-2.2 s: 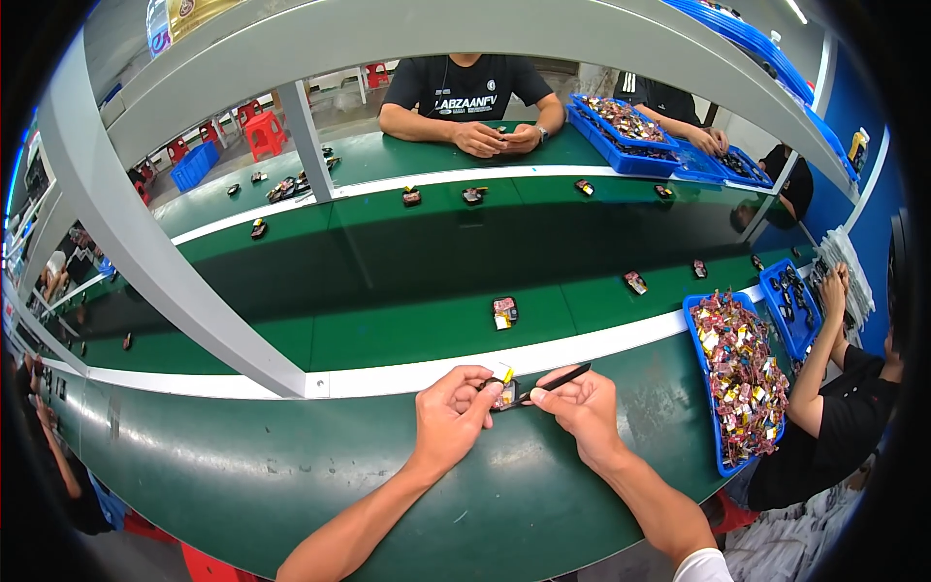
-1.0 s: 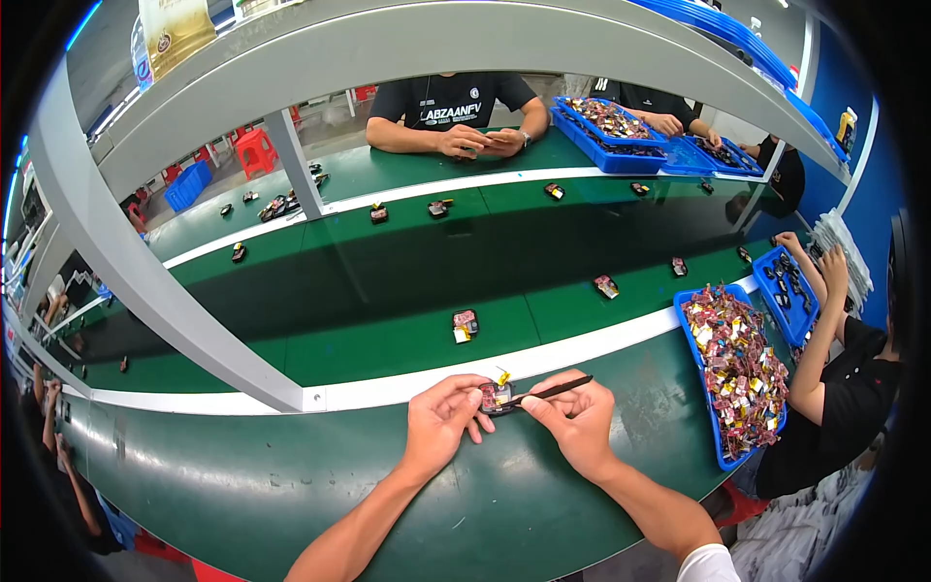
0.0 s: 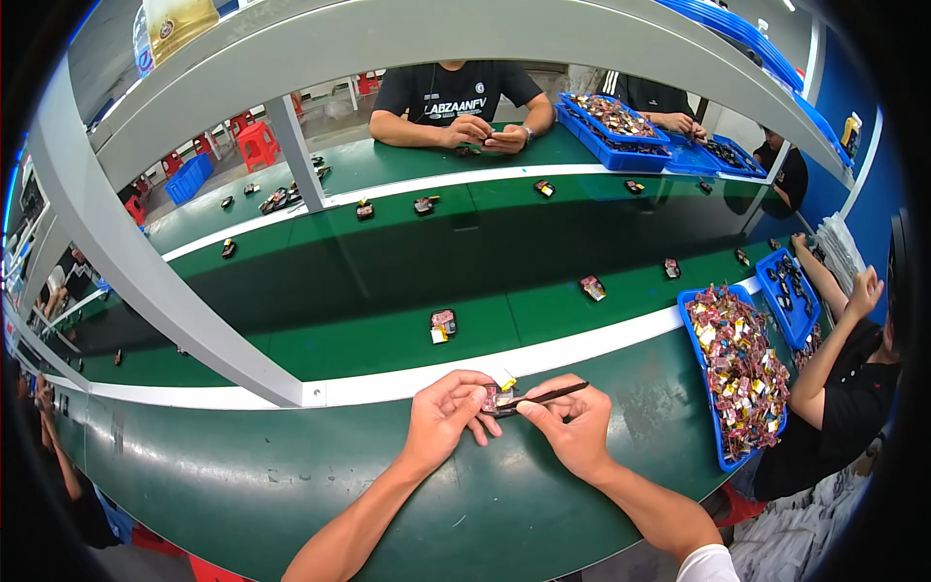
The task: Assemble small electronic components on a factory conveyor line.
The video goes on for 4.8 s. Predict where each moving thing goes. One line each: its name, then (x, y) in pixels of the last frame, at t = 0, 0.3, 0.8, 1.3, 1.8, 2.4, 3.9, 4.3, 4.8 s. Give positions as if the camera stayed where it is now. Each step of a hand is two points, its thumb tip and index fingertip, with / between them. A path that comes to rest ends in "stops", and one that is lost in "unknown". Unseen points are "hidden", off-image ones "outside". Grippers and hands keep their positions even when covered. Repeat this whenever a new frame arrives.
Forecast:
black tweezers: (550, 394) (549, 393) (546, 397) (540, 413) (529, 421) (531, 398) (539, 381) (570, 360) (562, 379)
small black electronic module with battery: (498, 400) (498, 401) (496, 402) (498, 402) (497, 402) (459, 350) (414, 317) stops
small black electronic module with battery: (442, 324) (442, 324) (442, 324) (442, 324) (442, 324) (442, 324) (453, 365) (523, 411) (502, 394)
left hand: (483, 390)/(493, 382) (484, 391)/(493, 384) (482, 392)/(491, 385) (483, 392)/(493, 385) (494, 401)/(496, 388) (462, 348)/(461, 344) (402, 348)/(404, 344) (494, 394)/(494, 387) (495, 389)/(494, 380)
right hand: (524, 404)/(531, 395) (523, 402)/(532, 393) (523, 407)/(531, 396) (517, 416)/(524, 409) (515, 422)/(519, 423) (519, 402)/(527, 396) (523, 390)/(532, 380) (554, 368)/(560, 359) (539, 391)/(550, 376)

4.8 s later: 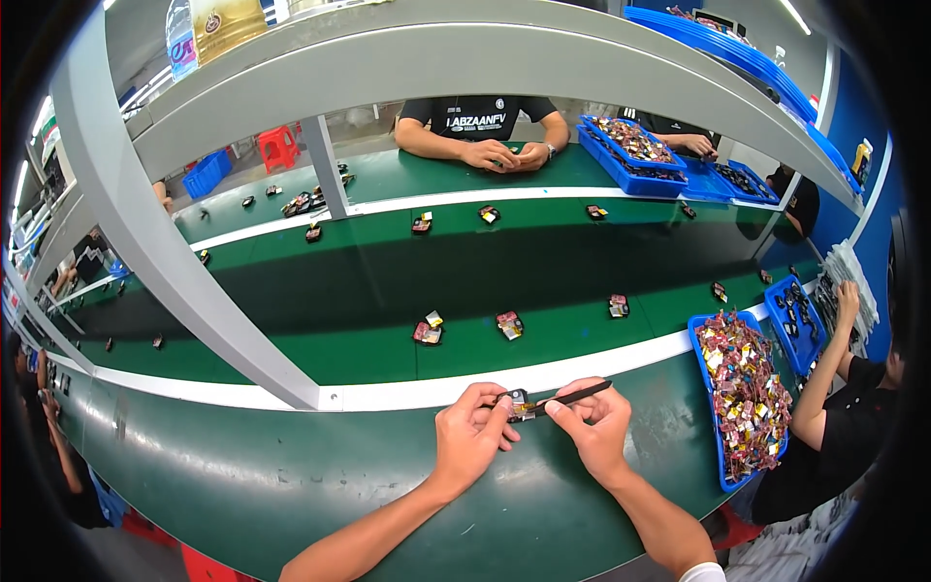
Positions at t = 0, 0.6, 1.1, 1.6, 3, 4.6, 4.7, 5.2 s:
black tweezers: (573, 396) (569, 396) (564, 398) (565, 397) (563, 414) (554, 427) (555, 426) (550, 436)
small black electronic module with battery: (519, 406) (526, 400) (525, 397) (543, 397) (525, 410) stops
right hand: (550, 406)/(561, 393) (546, 406)/(557, 396) (544, 405)/(554, 396) (545, 406)/(551, 397) (539, 420)/(549, 415) (532, 428)/(540, 424) (533, 429)/(540, 425) (531, 430)/(534, 433)

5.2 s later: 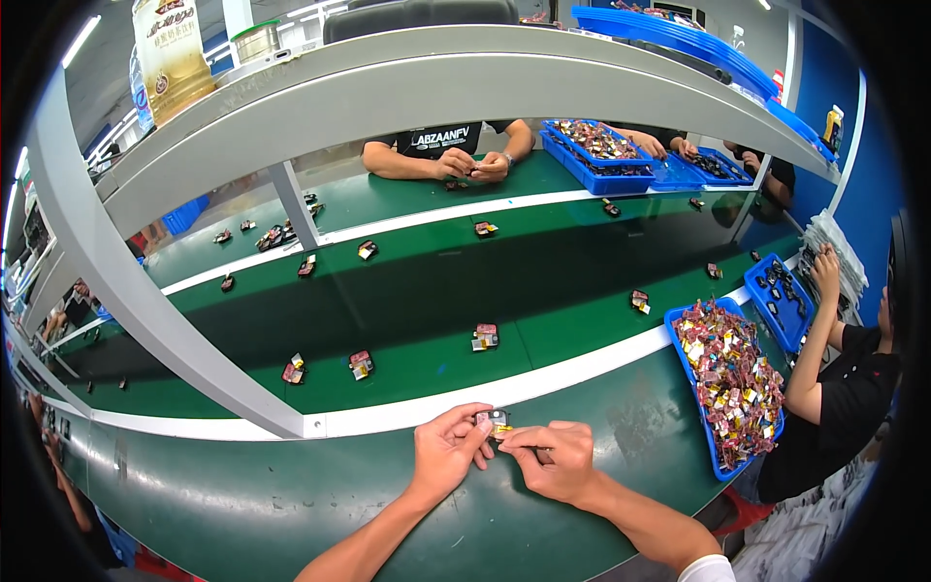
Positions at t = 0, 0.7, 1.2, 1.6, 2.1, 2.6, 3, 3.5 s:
black tweezers: (529, 445) (529, 411) (523, 414) (519, 410) (555, 393) (544, 407) stops
small black electronic module with battery: (493, 425) (434, 346) (402, 352) stops
small black electronic module with battery: (361, 364) (361, 364) (336, 370) (379, 376) (506, 413) stops
left hand: (488, 423)/(492, 407) (416, 335)/(403, 329) (332, 357)/(329, 352) (353, 360)/(355, 361) (480, 407)/(481, 407) (486, 407)/(483, 405) (490, 410)/(488, 405) (490, 410)/(491, 398)
right hand: (510, 441)/(512, 444) (522, 413)/(527, 408) (513, 417)/(519, 411) (513, 414)/(526, 417) (537, 400)/(546, 388) (524, 415)/(534, 405) stops

